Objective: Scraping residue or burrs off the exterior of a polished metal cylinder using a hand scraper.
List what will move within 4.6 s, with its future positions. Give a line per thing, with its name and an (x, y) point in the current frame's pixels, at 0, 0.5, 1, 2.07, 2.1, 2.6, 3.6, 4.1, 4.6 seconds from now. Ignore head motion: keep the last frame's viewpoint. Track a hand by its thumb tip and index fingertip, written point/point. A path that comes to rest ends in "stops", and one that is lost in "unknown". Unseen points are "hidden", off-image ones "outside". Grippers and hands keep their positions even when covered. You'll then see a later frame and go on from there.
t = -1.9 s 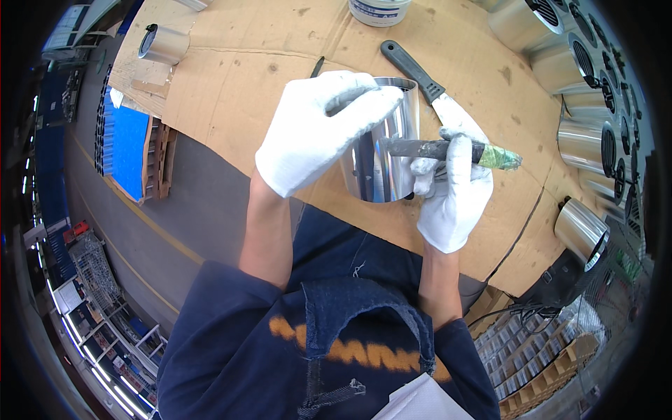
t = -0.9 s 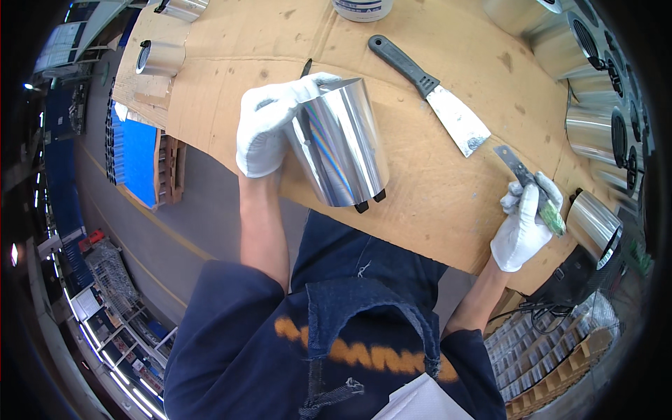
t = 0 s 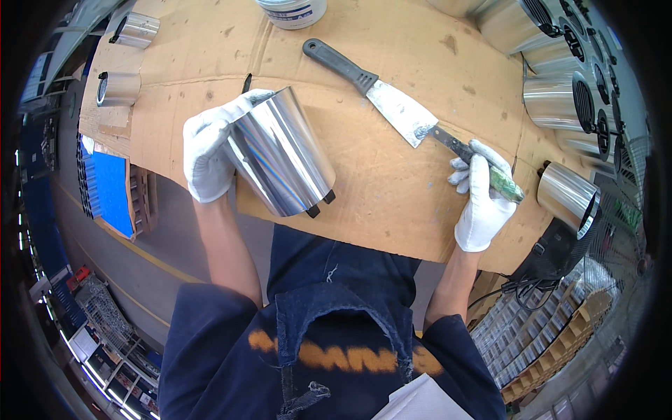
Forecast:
polished metal cylinder with black grille cap: (280, 153) (286, 155) (289, 148) (304, 154) (305, 155) (304, 164) (312, 152) (300, 156) (298, 154)
narrow scraper with green taped handle: (477, 161) (496, 166) (499, 163) (503, 164) (503, 164) (510, 170) stops
left hand: (220, 132)/(239, 134) (226, 132)/(251, 128) (221, 119)/(257, 105) (288, 97)/(300, 100) (286, 96)/(299, 101) (289, 141)/(298, 115) (299, 94)/(309, 90) (271, 100)/(292, 99) (255, 108)/(285, 99)
right hand: (477, 160)/(479, 144) (512, 167)/(503, 149) (519, 169)/(509, 150) (520, 169)/(511, 151) (520, 169)/(512, 151) (529, 178)/(521, 156) stops

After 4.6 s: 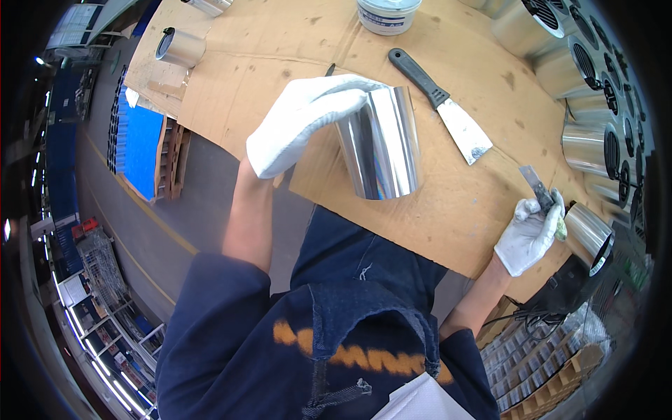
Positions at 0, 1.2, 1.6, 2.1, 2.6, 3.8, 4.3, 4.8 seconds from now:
polished metal cylinder with black grille cap: (380, 144) (402, 149) stops
narrow scraper with green taped handle: (544, 198) (543, 201) (517, 201) (457, 175) (461, 177) stops
left hand: (354, 92)/(375, 93) (410, 105)/(410, 94) (405, 103)/(403, 92) (406, 107)/(402, 92) (406, 105)/(402, 90) (408, 113)/(406, 95) stops
right hand: (558, 212)/(555, 191) (558, 211)/(554, 192) (540, 213)/(536, 192) (482, 180)/(475, 165) (484, 181)/(478, 166) (484, 168)/(471, 158) stops

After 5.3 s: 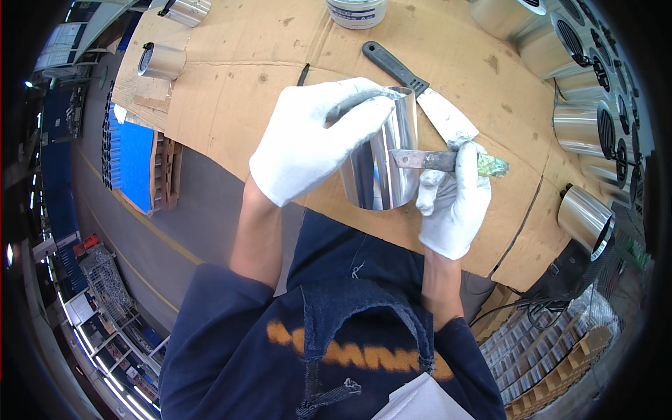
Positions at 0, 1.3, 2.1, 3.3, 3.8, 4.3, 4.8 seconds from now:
narrow scraper with green taped handle: (449, 162) (448, 161) (513, 180) (506, 180) (505, 181) (501, 186) (454, 165)
left hand: (382, 114)/(380, 97) (382, 114)/(380, 97) (374, 102)/(375, 95) (373, 107)/(376, 99) (369, 103)/(372, 94) (375, 109)/(376, 100) (376, 109)/(377, 97)
right hand: (467, 154)/(454, 141) (466, 151)/(453, 139) (509, 180)/(518, 166) (496, 178)/(511, 167) (494, 177)/(509, 168) (514, 181)/(505, 175) (455, 157)/(451, 144)

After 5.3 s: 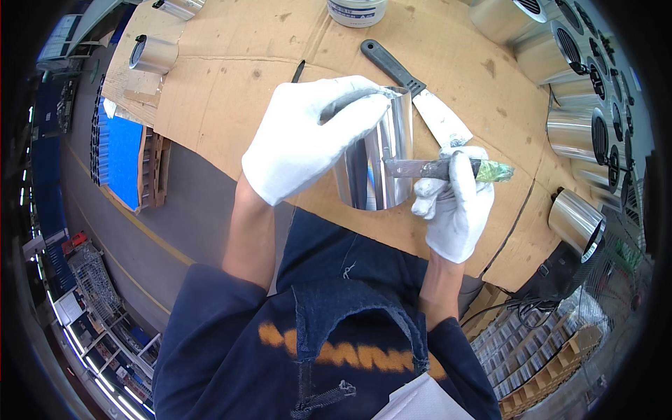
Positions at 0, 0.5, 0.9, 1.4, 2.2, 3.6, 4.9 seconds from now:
polished metal cylinder with black grille cap: (375, 150) (376, 151) (376, 152) (375, 151) (371, 141) (369, 146) (361, 153)
narrow scraper with green taped handle: (448, 169) (446, 169) (452, 166) (447, 160) (492, 184) (481, 198) (419, 222)
left hand: (374, 111)/(377, 97) (378, 108)/(377, 94) (376, 111)/(376, 98) (375, 111)/(377, 98) (353, 74)/(364, 80) (391, 102)/(373, 79) (354, 35)/(376, 87)
right hand: (458, 162)/(451, 150) (448, 162)/(444, 153) (462, 159)/(453, 148) (454, 153)/(449, 139) (513, 191)/(501, 169) (501, 207)/(488, 184) (372, 205)/(408, 219)

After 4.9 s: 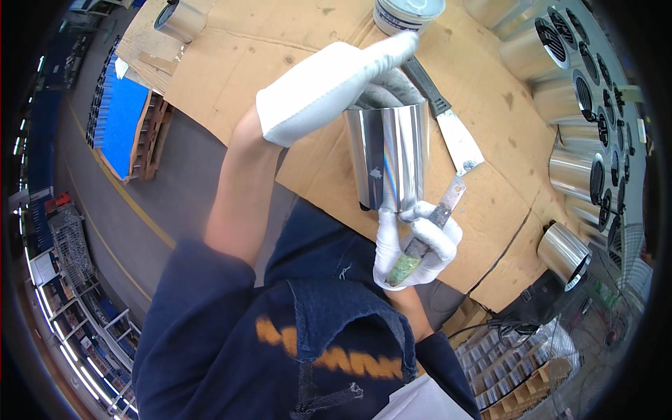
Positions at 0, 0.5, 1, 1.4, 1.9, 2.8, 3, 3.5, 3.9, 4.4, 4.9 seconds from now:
polished metal cylinder with black grille cap: (388, 155) (372, 154) (382, 146) (410, 152) (419, 149) (416, 152) (415, 152) (415, 153) (416, 153) (402, 139) (411, 147)
narrow scraper with green taped handle: (428, 230) (427, 228) (441, 227) (455, 227) (462, 227) (472, 188) (474, 189) (473, 189) (474, 189) (484, 235) (461, 230)
left hand: (414, 44)/(411, 96) (383, 120)/(385, 102) (404, 122)/(398, 91) (438, 106)/(440, 93) (455, 109)/(446, 90) unknown
right hand: (383, 208)/(420, 226) (371, 213)/(416, 225) (393, 210)/(431, 221) (405, 204)/(449, 219) (414, 201)/(460, 219) (486, 199)/(486, 180) (483, 199)/(484, 180) (488, 196)/(483, 178) (484, 198)/(484, 179) (451, 215)/(488, 232) (400, 208)/(461, 230)

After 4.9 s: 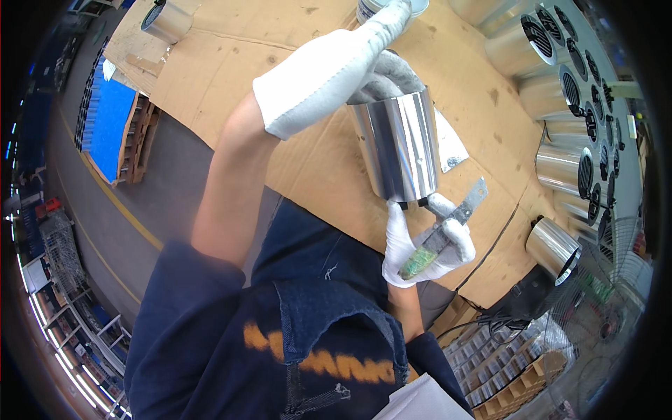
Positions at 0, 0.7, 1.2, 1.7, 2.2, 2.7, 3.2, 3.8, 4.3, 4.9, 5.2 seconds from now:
polished metal cylinder with black grille cap: (397, 146) (412, 145) (422, 146) (423, 137) (286, 54) (105, 45) (142, 23) stops
narrow scraper with green taped handle: (446, 228) (461, 225) (472, 220) (470, 216) (478, 205) (489, 193) (469, 196) (519, 303) (513, 292) (535, 248) (570, 205)
polished metal cylinder with black grille cap: (564, 169) (564, 169) (564, 169) (564, 169) (564, 169) (564, 169) (564, 169) (564, 169) (565, 161) (520, 137) (485, 144)
left hand: outside/(416, 50) (449, 54)/(431, 90) (452, 102)/(443, 97) (425, 197)/(416, 49) (289, 77)/(217, 20) (109, 40)/(104, 43) (137, 44)/(138, 60) (613, 153)/(633, 120) (570, 186)/(587, 134) (537, 159)/(520, 100) (473, 193)/(445, 107)
right hand: (385, 205)/(446, 227) (415, 198)/(467, 216) (437, 199)/(478, 209) (429, 194)/(474, 205) (443, 179)/(490, 183) (481, 173)/(492, 171) (448, 176)/(474, 182) (512, 296)/(522, 296) (505, 278)/(518, 289) (531, 225)/(549, 236) (566, 177)/(572, 154)

